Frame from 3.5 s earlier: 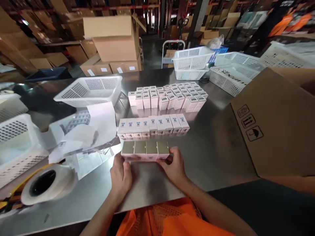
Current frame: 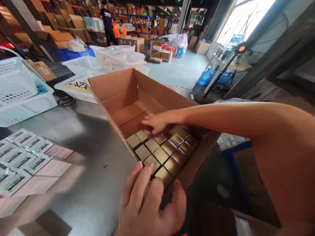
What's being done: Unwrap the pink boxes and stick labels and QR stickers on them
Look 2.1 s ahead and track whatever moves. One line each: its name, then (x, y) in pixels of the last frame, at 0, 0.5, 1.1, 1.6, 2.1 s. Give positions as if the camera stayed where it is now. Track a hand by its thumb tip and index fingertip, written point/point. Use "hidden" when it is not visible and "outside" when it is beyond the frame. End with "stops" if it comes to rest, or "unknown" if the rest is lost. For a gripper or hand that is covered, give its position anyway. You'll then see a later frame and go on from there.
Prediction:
row of pink boxes with gold ends: (145, 134) (154, 131) (164, 127) (162, 134) (163, 131)
left hand: (170, 182)/(176, 181) (170, 182)/(172, 184) (168, 179)/(174, 178) (170, 183)/(176, 178) (175, 185)/(178, 170)

